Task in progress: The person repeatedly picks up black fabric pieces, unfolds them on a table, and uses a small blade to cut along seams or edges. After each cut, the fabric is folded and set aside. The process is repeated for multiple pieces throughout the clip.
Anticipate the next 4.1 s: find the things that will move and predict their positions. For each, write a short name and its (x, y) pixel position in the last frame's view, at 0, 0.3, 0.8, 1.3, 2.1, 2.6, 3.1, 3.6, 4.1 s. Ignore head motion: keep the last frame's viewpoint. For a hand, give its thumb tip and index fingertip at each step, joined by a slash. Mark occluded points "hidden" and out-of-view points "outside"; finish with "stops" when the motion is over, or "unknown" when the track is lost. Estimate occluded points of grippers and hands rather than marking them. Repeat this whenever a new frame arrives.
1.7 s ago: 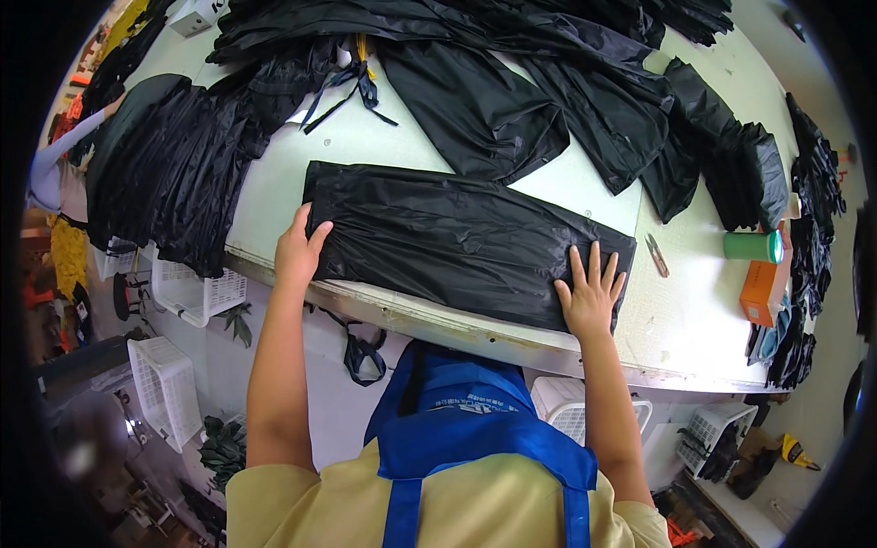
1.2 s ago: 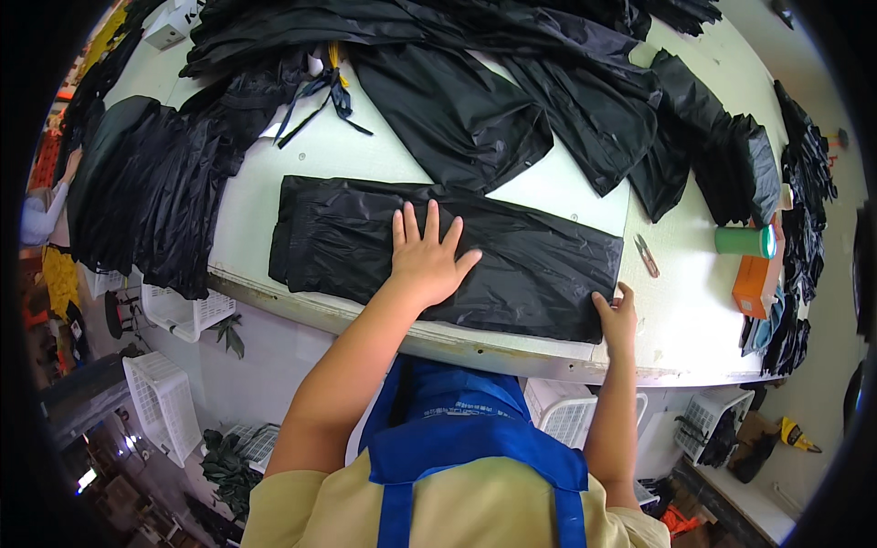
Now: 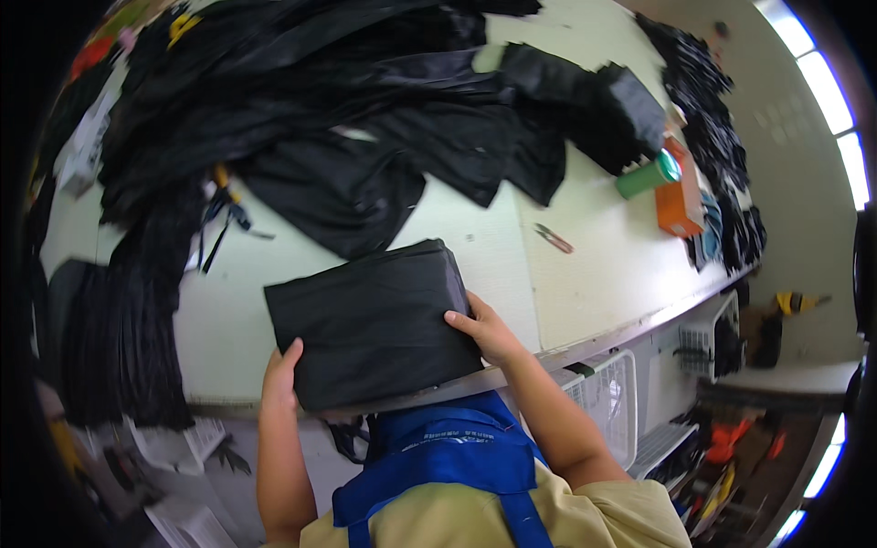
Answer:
black trousers: (373, 326) (523, 143) (539, 70) (545, 79) stops
black trousers: hidden hidden hidden (356, 107) (331, 250) (289, 283) (377, 465) (404, 493) (436, 504)
left hand: (301, 340)/(302, 323) (403, 164)/(444, 163) (540, 92)/(524, 98) (325, 121)/(310, 107) (223, 304)/(207, 329) (180, 416)/(168, 371) (306, 501)/(323, 451) (323, 515)/(293, 469) (371, 518)/(321, 485)
right hand: (446, 314)/(444, 295) (640, 233)/(607, 205) (545, 278)/(554, 247) (546, 276)/(560, 245) (455, 258)/(460, 229) (619, 215)/(618, 197) (572, 431)/(580, 340) (538, 474)/(498, 446) (534, 475)/(523, 470)

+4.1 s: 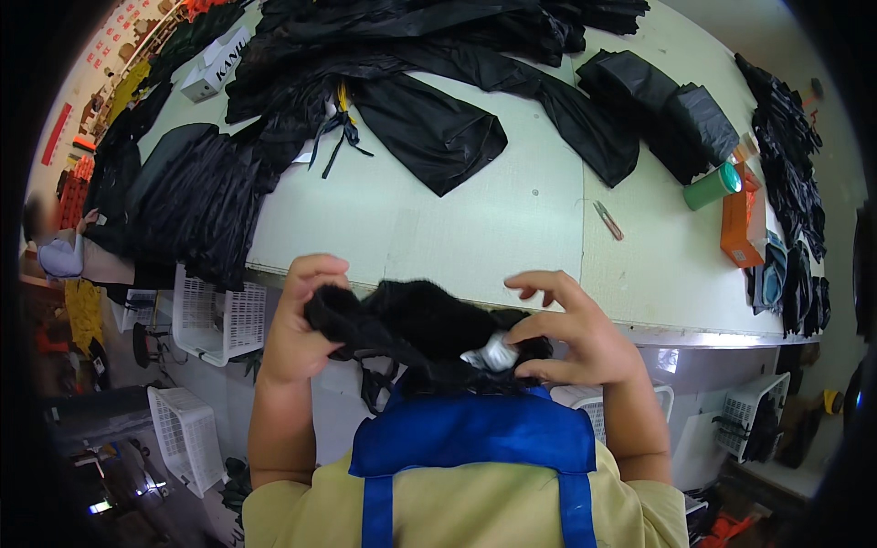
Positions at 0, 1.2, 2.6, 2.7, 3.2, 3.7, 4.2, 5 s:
black trousers: (418, 336) (539, 283) (528, 280) (527, 281) (531, 280) (535, 282) (521, 315) (519, 270)
small thread snips: (608, 221) (604, 218) (556, 284) (553, 285) (548, 285) (578, 275) (568, 288) (566, 296)
left hand: (356, 331)/(335, 259) (496, 292)/(497, 270) (502, 304)/(490, 294) (500, 306)/(487, 296) (500, 319)/(486, 311) (497, 323)/(485, 316) (488, 314)/(505, 297) (488, 304)/(474, 305)
right hand: (524, 369)/(513, 344) (604, 225)/(607, 215) (547, 310)/(561, 282) (546, 312)/(562, 284) (537, 312)/(555, 284) (563, 296)/(572, 281) (551, 321)/(549, 286) (535, 323)/(524, 274)

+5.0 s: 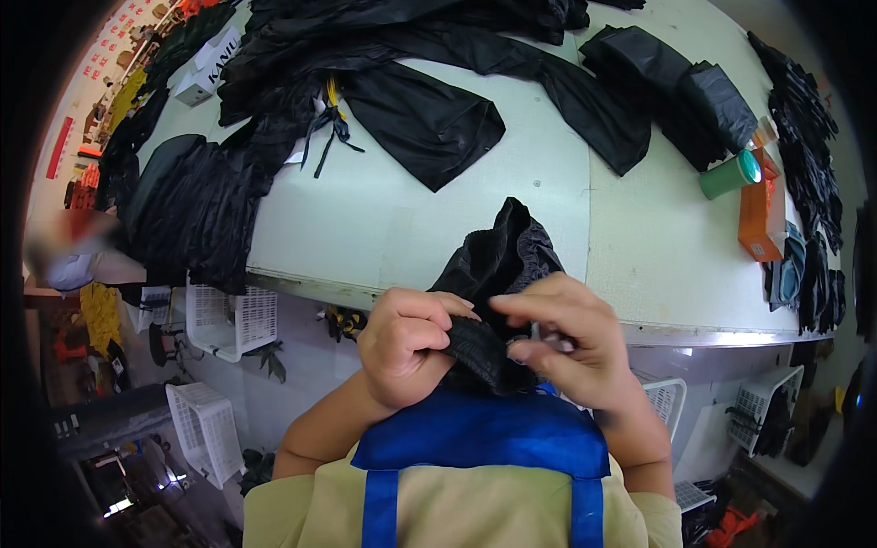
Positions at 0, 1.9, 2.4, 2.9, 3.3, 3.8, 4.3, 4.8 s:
black trousers: (496, 295) (450, 304) (489, 322) (491, 301) (478, 322) (468, 347) (502, 339) (507, 381)
small thread snips: (544, 333) (563, 343) (652, 358) (663, 198) (634, 208) (504, 321) (603, 230) (603, 246)
left hand: (466, 328)/(443, 337) (367, 330)/(342, 342) (359, 330)/(356, 310) (394, 285)/(360, 287) (401, 301)/(407, 300) (429, 337)/(464, 314) (429, 370)/(457, 343) (407, 443)/(435, 421)
right hand: (514, 352)/(498, 303) (541, 353)/(542, 338) (618, 338)/(637, 327) (647, 201)/(638, 217) (629, 217)/(627, 215) (488, 342)/(511, 302) (592, 238)/(604, 233) (576, 350)/(564, 322)

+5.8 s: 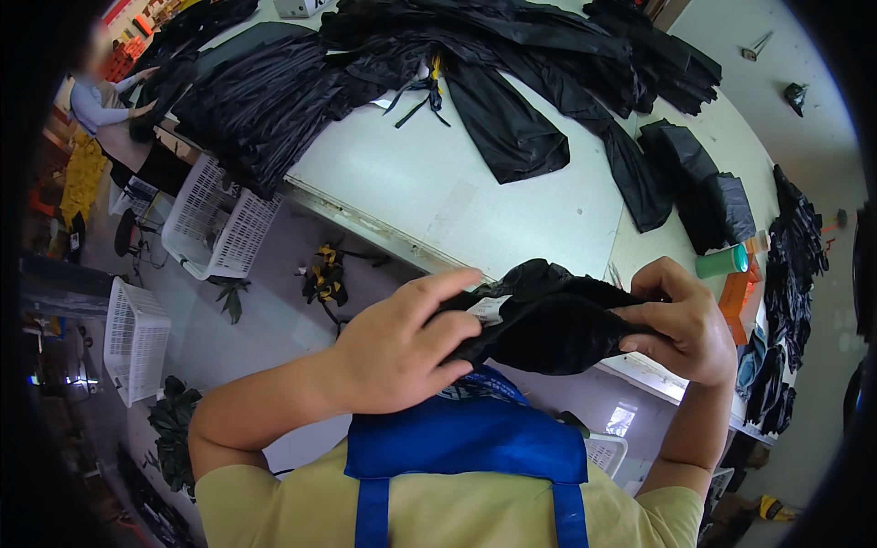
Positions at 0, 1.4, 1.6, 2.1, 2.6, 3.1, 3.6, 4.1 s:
black trousers: (548, 322) (401, 250) (416, 249) (433, 243) (580, 257) (524, 282) (488, 237) (555, 293)
left hand: (467, 372)/(477, 329) (398, 202)/(392, 175) (350, 225)/(349, 186) (379, 214)/(352, 114) (451, 353)/(466, 352) (358, 262)/(380, 271) (296, 262)/(298, 216) (344, 323)/(332, 306)
right hand: (617, 355)/(619, 314) (414, 289)/(449, 240) (503, 278)/(492, 229) (575, 206)/(558, 139) (764, 252)/(762, 160) (803, 240)/(800, 187) (830, 210)/(828, 163) unknown

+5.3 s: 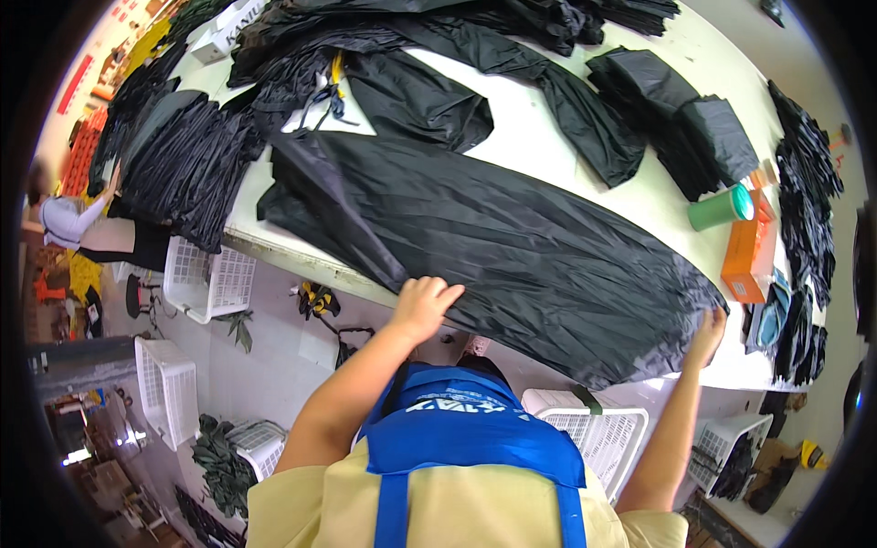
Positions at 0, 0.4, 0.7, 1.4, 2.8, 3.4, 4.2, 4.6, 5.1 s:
black trousers: (493, 253) (474, 247) (439, 232) (419, 218) (375, 197) (350, 183) (444, 228) (478, 248) (511, 267)
left hand: (442, 305)/(457, 291) (338, 240)/(321, 221) (283, 205)/(280, 205) (300, 126)/(305, 124) (289, 240)/(286, 232) (278, 243)/(276, 220) (317, 200)/(318, 163) (304, 156)/(300, 135) (362, 223)/(369, 192)
right hand: (698, 305)/(705, 299) (548, 272)/(564, 248) (569, 268)/(593, 249) (568, 270)/(590, 250) (308, 230)/(319, 218) (294, 224)/(302, 190) (572, 267)/(601, 254) (650, 263)/(672, 263) (578, 371)/(578, 352)

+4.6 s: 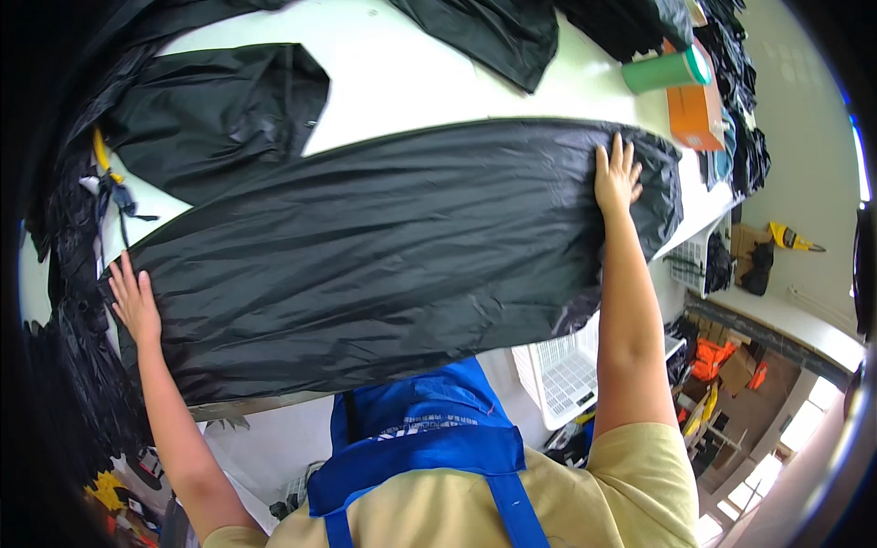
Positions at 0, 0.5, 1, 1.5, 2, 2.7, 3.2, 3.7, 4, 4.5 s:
black trousers: (397, 253) (447, 246) (437, 248) (443, 251) (408, 260) (353, 251) (369, 241) (454, 208) (492, 203) (504, 211)
left hand: (141, 275)/(121, 256) (249, 311)/(227, 273) (382, 377)/(382, 335) (357, 359)/(366, 340) (217, 379)/(215, 365) (118, 367)/(114, 349) (125, 331)/(109, 325) (474, 247)/(486, 203) (461, 252)/(477, 201) (464, 258)/(480, 213)
right hand: (599, 149)/(620, 137) (573, 305)/(565, 288) (602, 294)/(597, 287) (585, 322)/(587, 314) (589, 307)/(584, 292) (603, 206)/(593, 190) (579, 178)/(587, 179) (588, 188)/(601, 168) (648, 232)/(666, 213) (679, 209)/(673, 201)

